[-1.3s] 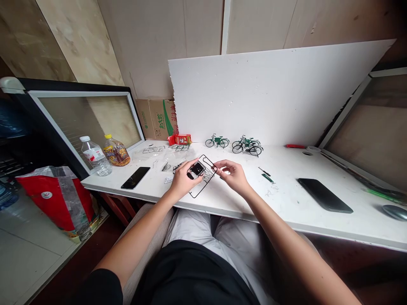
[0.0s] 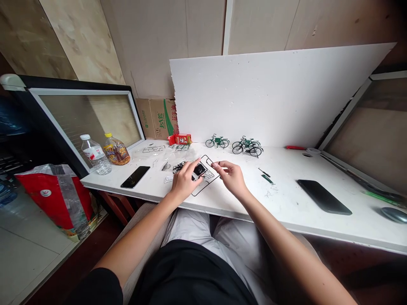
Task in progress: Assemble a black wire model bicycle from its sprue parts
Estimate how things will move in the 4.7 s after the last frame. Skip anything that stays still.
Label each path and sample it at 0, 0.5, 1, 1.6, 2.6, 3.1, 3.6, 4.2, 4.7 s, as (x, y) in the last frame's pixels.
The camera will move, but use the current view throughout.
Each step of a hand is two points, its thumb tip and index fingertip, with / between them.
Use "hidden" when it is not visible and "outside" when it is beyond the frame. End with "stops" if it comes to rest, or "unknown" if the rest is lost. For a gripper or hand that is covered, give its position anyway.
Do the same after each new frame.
black plastic sprue frame with parts: (202, 175) (205, 176) (214, 187) (212, 181) (210, 185) stops
left hand: (200, 174)/(201, 159) (210, 180)/(204, 158) (212, 172)/(214, 175) (207, 168)/(207, 170) (209, 174)/(194, 181) (208, 173)/(202, 177) (205, 171)/(205, 175) (204, 170)/(198, 169) (204, 170)/(197, 159)
right hand: (214, 164)/(215, 168) (218, 164)/(222, 161) (213, 168)/(210, 169) (220, 168)/(210, 162) (221, 175)/(204, 167) (220, 173)/(206, 165) (220, 172)/(207, 165) (220, 170)/(210, 167) (223, 171)/(213, 168)

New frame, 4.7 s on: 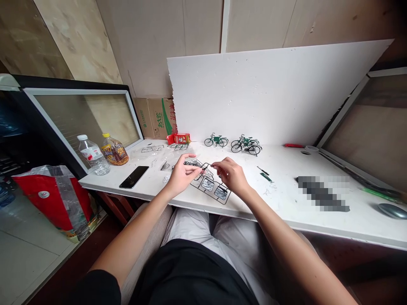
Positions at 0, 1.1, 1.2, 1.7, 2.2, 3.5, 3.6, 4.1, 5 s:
black plastic sprue frame with parts: (212, 184) (214, 182) (214, 182) (214, 179) (217, 182) (211, 171) (212, 171) (216, 170) (220, 171)
left hand: (203, 169)/(195, 158) (205, 181)/(204, 164) (205, 179)/(201, 162) (204, 175)/(203, 164) (205, 176)/(207, 168) (205, 173)/(205, 167) (204, 173)/(204, 167) (205, 172)/(204, 170) (209, 173)/(209, 173)
right hand: (222, 169)/(211, 167) (224, 170)/(215, 169) (223, 169)/(215, 168) (222, 166)/(215, 165) (221, 168)/(215, 168) (212, 165)/(210, 158) (213, 165)/(211, 158) (214, 167)/(208, 165) (205, 170)/(205, 173)

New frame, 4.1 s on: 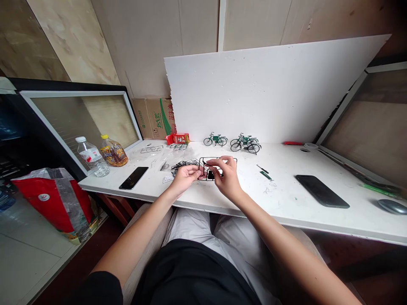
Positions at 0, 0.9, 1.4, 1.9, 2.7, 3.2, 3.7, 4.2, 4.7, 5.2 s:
black plastic sprue frame with parts: (216, 169) (219, 171) (219, 170) (215, 170) (216, 172) (217, 173) (214, 169) (205, 165) (205, 161) (209, 166)
left hand: (204, 172)/(204, 169) (208, 173)/(208, 173) (209, 174)/(208, 172) (205, 171)/(200, 164) (206, 174)/(206, 173) (210, 178)/(210, 179) (202, 169)/(202, 170) (193, 165)/(192, 167) (193, 160)/(192, 162) (202, 162)/(203, 164)
right hand: (213, 167)/(207, 164) (205, 170)/(204, 173) (207, 168)/(206, 170) (208, 166)/(208, 170) (209, 168)/(207, 167) (208, 168)/(207, 174) (207, 170)/(205, 170) (230, 158)/(229, 157) (223, 164)/(221, 160) (214, 176)/(207, 168)

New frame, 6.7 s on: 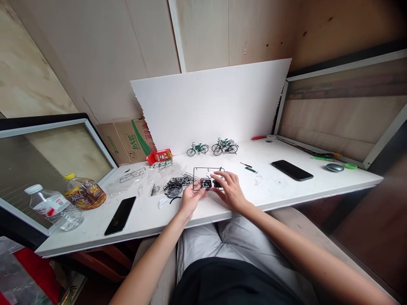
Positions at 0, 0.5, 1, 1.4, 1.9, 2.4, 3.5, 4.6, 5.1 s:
black plastic sprue frame with parts: (208, 179) (210, 184) (213, 186) (214, 186) (216, 187) (218, 188) (214, 185) (215, 190) (213, 190)
left hand: (207, 188)/(203, 180) (208, 188)/(208, 188) (210, 189)/(210, 184) (210, 189)/(211, 193) (212, 191)/(212, 196) (208, 187)/(212, 189) (207, 188)/(207, 184) (208, 188)/(208, 186) (207, 188)/(209, 187)
right hand: (213, 187)/(210, 175) (211, 191)/(210, 181) (212, 189)/(210, 186) (212, 190)/(209, 184) (213, 190)/(212, 186) (215, 189)/(209, 188) (209, 191)/(207, 180) (214, 184)/(211, 179) (210, 191)/(207, 178)

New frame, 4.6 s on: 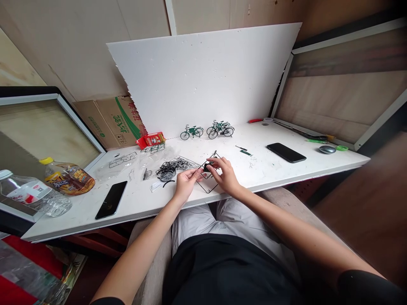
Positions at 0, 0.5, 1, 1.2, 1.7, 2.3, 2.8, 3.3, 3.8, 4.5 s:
right hand: (208, 167)/(206, 161) (205, 174)/(201, 161) (206, 169)/(203, 169) (209, 164)/(204, 166) (209, 169)/(199, 165) (208, 176)/(201, 166) (209, 169)/(208, 160) (205, 173)/(203, 167) (206, 175)/(204, 171) (212, 176)/(208, 175)

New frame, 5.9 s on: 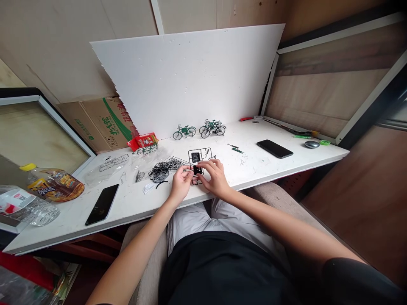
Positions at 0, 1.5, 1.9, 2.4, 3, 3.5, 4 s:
right hand: (200, 174)/(196, 167) (201, 166)/(202, 165) (199, 168)/(201, 172) (199, 170)/(201, 174) (199, 170)/(201, 175) (199, 171)/(200, 177) (198, 172)/(200, 179)

